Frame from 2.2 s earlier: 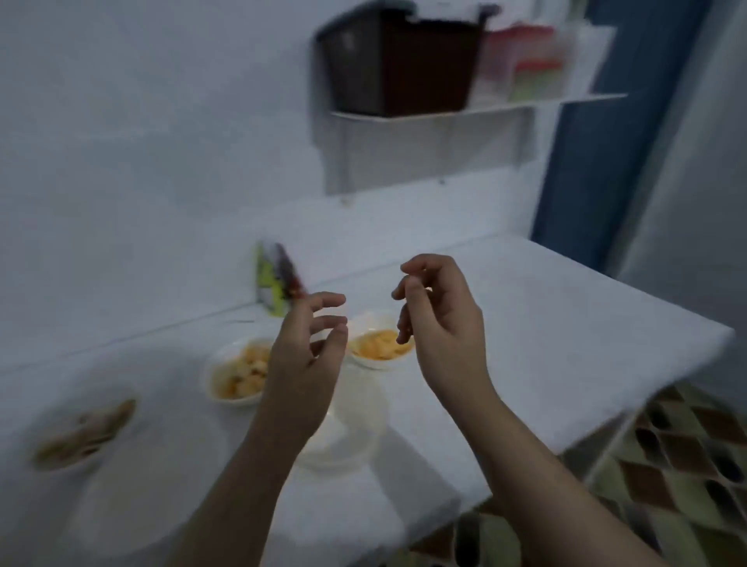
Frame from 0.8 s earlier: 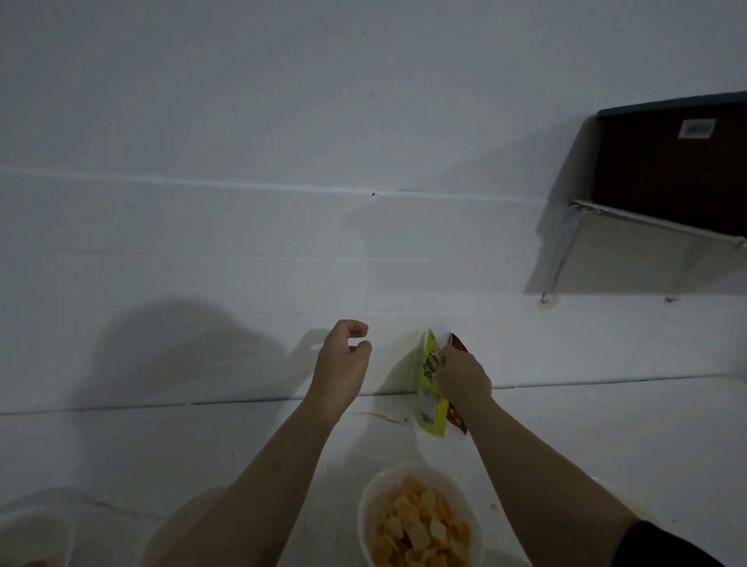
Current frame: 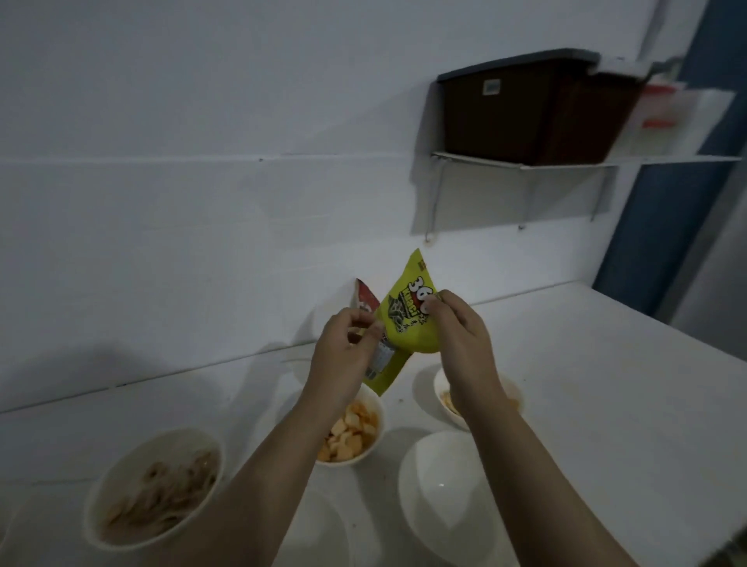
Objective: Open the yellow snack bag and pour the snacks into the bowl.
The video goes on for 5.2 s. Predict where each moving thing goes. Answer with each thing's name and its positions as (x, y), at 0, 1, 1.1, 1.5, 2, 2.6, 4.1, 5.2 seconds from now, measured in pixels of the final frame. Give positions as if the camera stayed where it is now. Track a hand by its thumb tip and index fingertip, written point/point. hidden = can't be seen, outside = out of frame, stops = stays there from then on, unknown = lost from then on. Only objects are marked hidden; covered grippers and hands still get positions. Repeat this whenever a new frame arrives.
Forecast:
yellow snack bag: (404, 320) (668, 512) (659, 510) (652, 504) (651, 509) (646, 510) (638, 451) (472, 404)
left hand: (378, 316)/(376, 319) (683, 463)/(686, 477) (673, 460)/(679, 475) (681, 449)/(670, 472) (666, 459)/(677, 487) (670, 462)/(653, 479) (583, 440)/(594, 450) (407, 376)/(428, 383)
right hand: (424, 301)/(431, 327) (686, 462)/(703, 502) (688, 461)/(681, 499) (675, 458)/(684, 497) (674, 479)/(684, 504) (657, 468)/(681, 497) (741, 433)/(746, 463) (593, 393)/(607, 429)

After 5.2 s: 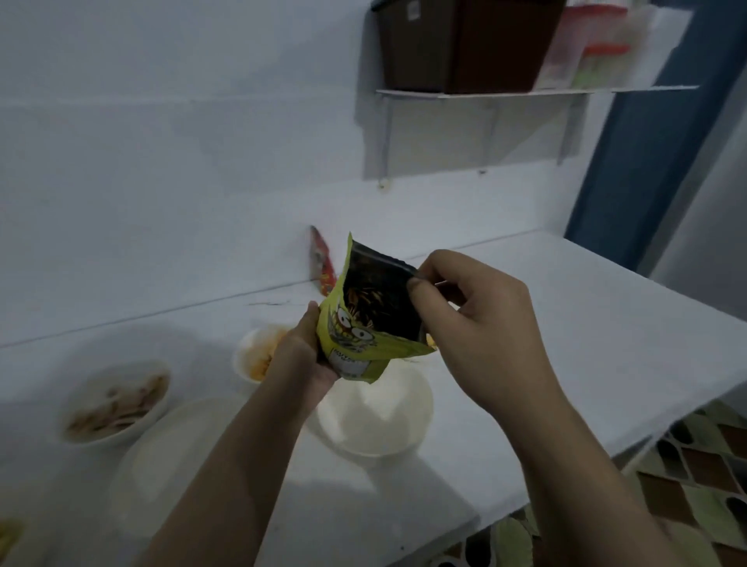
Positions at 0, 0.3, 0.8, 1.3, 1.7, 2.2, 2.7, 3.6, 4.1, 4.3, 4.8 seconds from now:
yellow snack bag: (366, 318) (202, 338) (36, 388) (64, 408) (63, 419) (73, 422) (82, 423) (95, 419) stops
left hand: (320, 299)/(346, 308) (159, 322)/(202, 327) outside/(39, 378) (7, 368)/(41, 393) (12, 366)/(24, 400) (8, 361)/(19, 396) (12, 357)/(20, 392) (28, 349)/(34, 381) (37, 345)/(38, 377) stops
right hand: (419, 283)/(424, 312) (227, 300)/(222, 330) (70, 344)/(66, 376) (102, 363)/(92, 352) (127, 383)/(118, 384) (148, 395)/(146, 394) (161, 406)/(162, 406) (176, 409)/(179, 408) (187, 415)/(187, 415) (186, 417)/(185, 416) (183, 418)/(172, 420)

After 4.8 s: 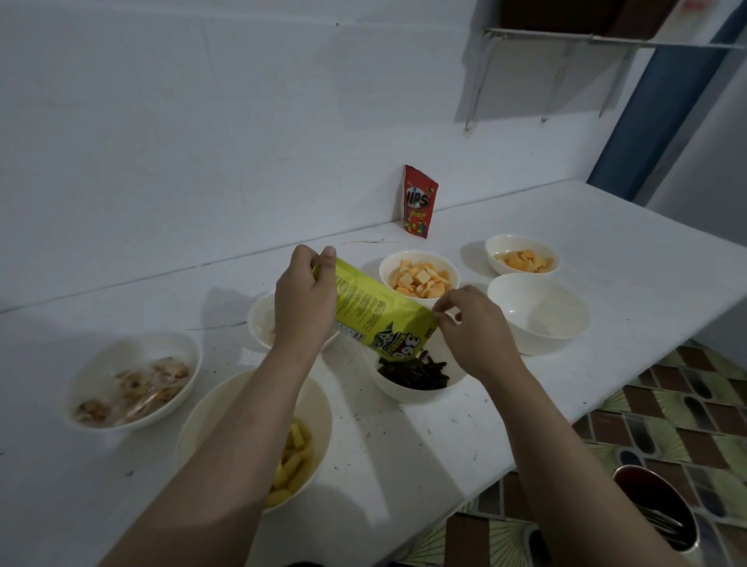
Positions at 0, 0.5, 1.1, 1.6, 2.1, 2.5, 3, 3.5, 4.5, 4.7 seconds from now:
yellow snack bag: (376, 311) (374, 310) (375, 311) (378, 311) (381, 311) (388, 301) (399, 292) (411, 291) (435, 303) (430, 311)
left hand: (326, 246)/(321, 274) (319, 244)/(319, 273) (323, 246)/(323, 276) (320, 260)/(326, 293) (319, 276)/(323, 270) (324, 258)/(332, 256) (339, 259)/(366, 265) (397, 264)/(389, 259) (425, 271)/(414, 261) (419, 268)/(413, 267)
right hand: (434, 311)/(430, 312) (437, 311)/(430, 310) (431, 310)/(419, 304) (425, 305)/(411, 305) (432, 306)/(419, 307) (441, 303)/(429, 303) (449, 302)/(438, 300) (463, 282)/(461, 257) (451, 267)/(455, 256) (452, 268)/(453, 257)

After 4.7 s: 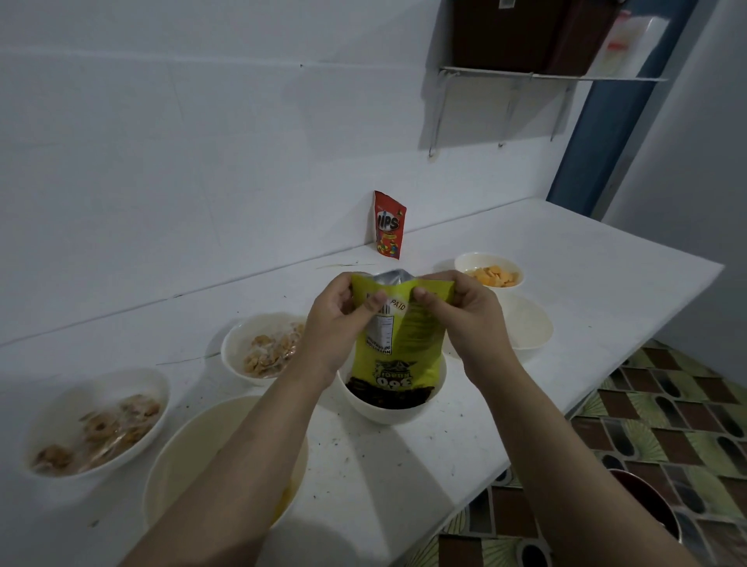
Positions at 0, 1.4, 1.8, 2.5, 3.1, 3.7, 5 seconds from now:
yellow snack bag: (398, 331) (398, 286) (402, 279) (406, 273) (706, 250) outside outside
left hand: (385, 291)/(380, 289) (370, 301)/(362, 299) (377, 322)/(372, 303) (369, 284)/(368, 274) (594, 283)/(604, 279) (683, 365)/(695, 364) (717, 407)/(723, 399)
right hand: (416, 289)/(417, 278) (416, 314)/(413, 304) (416, 305)/(414, 291) (448, 304)/(441, 293) (709, 294)/(694, 288) outside outside

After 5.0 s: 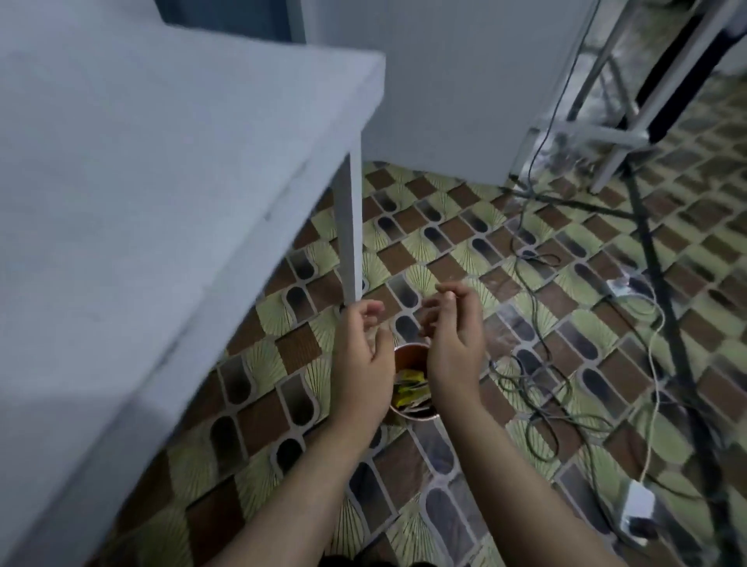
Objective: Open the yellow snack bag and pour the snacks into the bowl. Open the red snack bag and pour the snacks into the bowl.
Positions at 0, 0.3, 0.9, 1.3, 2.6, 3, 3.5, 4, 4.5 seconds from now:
left hand: (384, 321)/(387, 305) (158, 151)/(94, 41) unknown
right hand: (448, 293)/(433, 289) outside unknown

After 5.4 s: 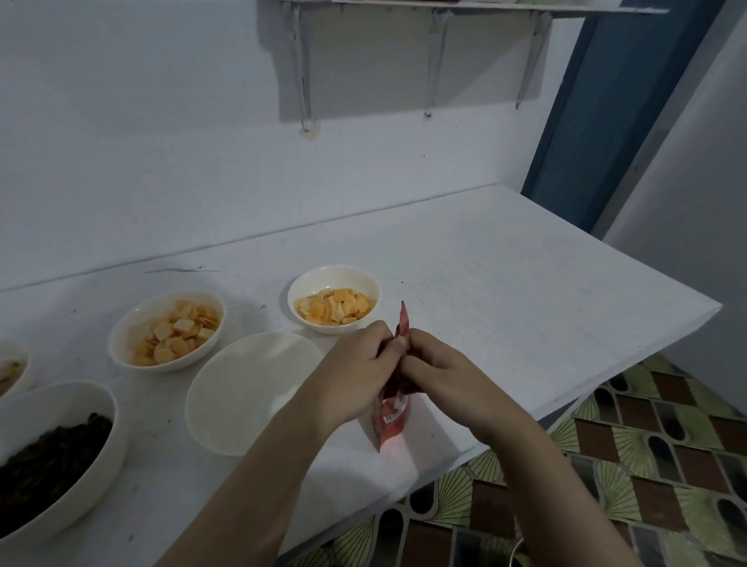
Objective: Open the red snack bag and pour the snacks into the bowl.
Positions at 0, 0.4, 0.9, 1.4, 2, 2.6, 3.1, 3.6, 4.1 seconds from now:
red Nips snack bag: (393, 383) (392, 383) (399, 361) (401, 346) (423, 333) (390, 314) (241, 288) (155, 323) (146, 335)
left hand: (404, 333)/(398, 356) (395, 332)/(392, 356) (376, 334)/(378, 353) (372, 332)/(369, 360) (378, 331)/(385, 337) (328, 298)/(356, 301) (173, 268)/(211, 271) (86, 310)/(115, 316) (85, 298)/(114, 308)
right hand: (395, 353)/(387, 359) (397, 347)/(389, 369) (414, 351)/(415, 375) (438, 322)/(444, 347) (473, 320)/(472, 358) (462, 300)/(470, 343) (300, 255)/(310, 306) (212, 305)/(215, 335) (180, 285)/(180, 290)

